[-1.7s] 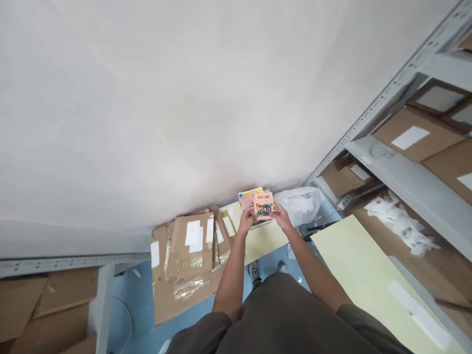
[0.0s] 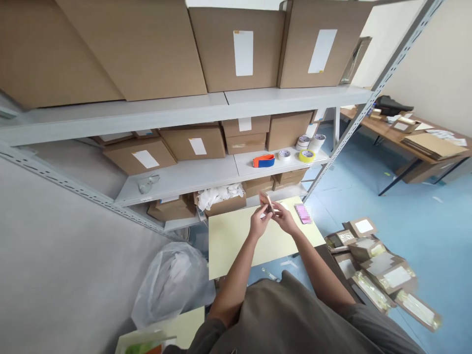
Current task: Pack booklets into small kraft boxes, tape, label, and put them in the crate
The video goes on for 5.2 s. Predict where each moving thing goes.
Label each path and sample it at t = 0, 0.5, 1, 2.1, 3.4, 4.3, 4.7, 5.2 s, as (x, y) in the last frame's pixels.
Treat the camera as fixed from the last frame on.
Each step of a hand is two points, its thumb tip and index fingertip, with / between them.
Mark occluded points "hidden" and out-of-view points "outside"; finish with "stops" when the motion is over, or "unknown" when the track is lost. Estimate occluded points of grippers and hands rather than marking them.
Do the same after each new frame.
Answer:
small pink booklet: (267, 204) (261, 207) (271, 204) (246, 216) (218, 225) stops
left hand: (270, 214)/(267, 204) (253, 213)/(251, 201) (272, 211)/(268, 200) (242, 228)/(239, 217) (218, 231)/(215, 225) (257, 204)/(252, 195) (273, 185)/(267, 176) (264, 202)/(260, 195)
right hand: (272, 217)/(270, 203) (271, 214)/(269, 203) (275, 213)/(271, 201) (256, 221)/(253, 211) (221, 226)/(222, 224) (277, 203)/(276, 198) (272, 169)/(268, 160) (271, 170)/(266, 167)

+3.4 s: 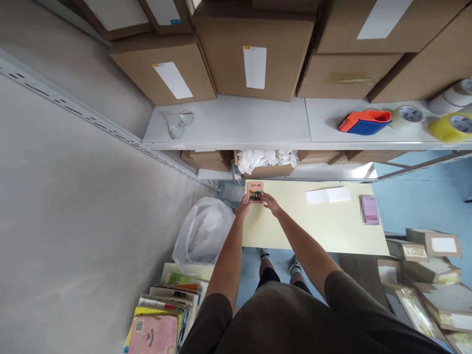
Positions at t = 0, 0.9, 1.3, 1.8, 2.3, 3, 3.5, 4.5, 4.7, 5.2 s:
orange and blue tape dispenser: (365, 122) (365, 122) (368, 119) (364, 128) (359, 206) (356, 231) (355, 235) stops
left hand: (256, 200)/(251, 191) (328, 193)/(321, 175) (375, 173)/(367, 153) (346, 195)/(340, 182) (314, 213)/(316, 203) (321, 238)/(317, 228) (285, 253)/(279, 240) (213, 243)/(210, 234) (212, 241)/(208, 234) (192, 259)/(195, 251)
right hand: (261, 197)/(260, 193) (363, 202)/(360, 191) (376, 142)/(377, 122) (372, 142)/(362, 134) (366, 218)/(360, 215) (355, 241)/(352, 228) (326, 238)/(318, 223) (225, 225)/(220, 219) (221, 224)/(215, 220) (199, 260)/(196, 258)

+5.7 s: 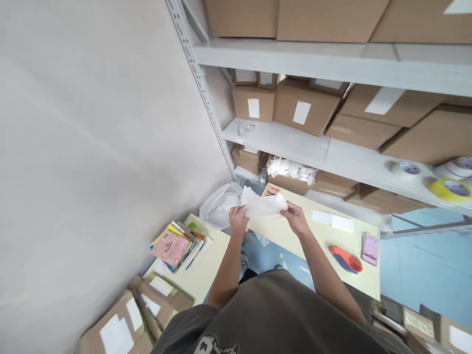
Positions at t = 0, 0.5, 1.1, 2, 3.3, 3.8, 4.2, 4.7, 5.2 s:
small pink booklet: (271, 191) (271, 191) (271, 191) (271, 191) (262, 192) (264, 207) (262, 212) stops
translucent white wrapping sheet: (263, 205) (309, 222) (288, 225) stops
left hand: (245, 214)/(248, 207) (260, 217)/(266, 214) (254, 218)/(260, 215) (268, 229)/(269, 213) (260, 194)/(260, 192) (257, 210)/(258, 207) (252, 214)/(252, 210) (254, 216)/(255, 215) (254, 218)/(254, 215)
right hand: (280, 212)/(280, 205) (348, 245)/(351, 244) (319, 256)/(323, 254) (299, 244)/(304, 235) (263, 201)/(266, 195) (267, 214)/(269, 214) (270, 222)/(271, 218) (260, 228)/(262, 217) (258, 232)/(262, 219)

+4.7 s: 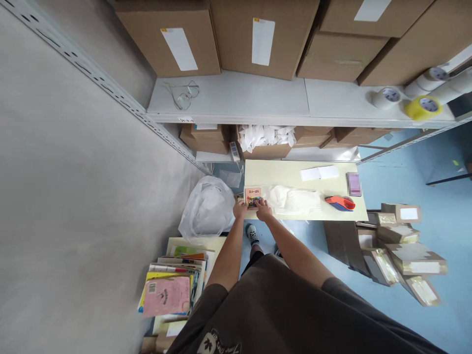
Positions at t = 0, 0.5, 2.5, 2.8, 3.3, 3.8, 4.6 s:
small pink booklet: (253, 199) (254, 198) (272, 194) (270, 195) (280, 193) (285, 195) (287, 196)
translucent white wrapping sheet: (286, 202) (286, 201) (292, 200) (288, 200) (294, 199) stops
left hand: (247, 204)/(247, 201) (248, 205)/(246, 202) (270, 210)/(270, 203) (266, 201)/(263, 198) (286, 202)/(283, 196) (279, 204)/(280, 199) (288, 201)/(285, 197)
right hand: (259, 213)/(256, 201) (258, 217)/(256, 202) (277, 203)/(275, 197) (275, 200)/(273, 196) (292, 203)/(288, 201) (289, 203)/(287, 198) (290, 200)/(286, 197)

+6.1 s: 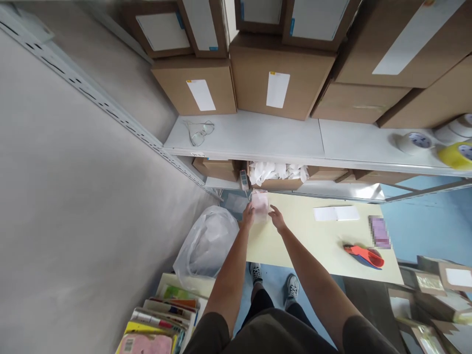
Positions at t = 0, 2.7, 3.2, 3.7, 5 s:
small kraft box with white labels: hidden outside outside outside (255, 321)
left hand: (256, 205)/(254, 201) outside outside outside outside
right hand: (268, 211)/(268, 206) outside outside outside (317, 333)/(287, 292)

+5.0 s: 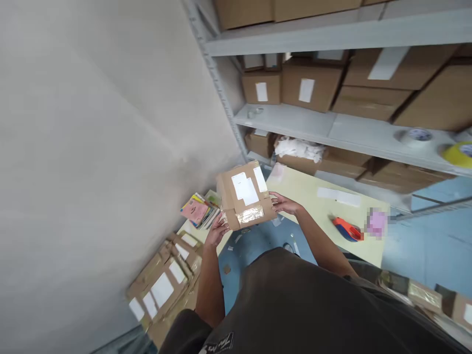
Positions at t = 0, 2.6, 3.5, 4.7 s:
small kraft box with white labels: (246, 195) (302, 190) (301, 199) (300, 200)
left hand: (228, 226)/(224, 212) (288, 182)/(286, 185) (286, 199)/(291, 191) (288, 203)/(291, 193)
right hand: (273, 209)/(266, 194) (314, 201)/(319, 193) (315, 196)/(319, 201) (313, 202)/(322, 204)

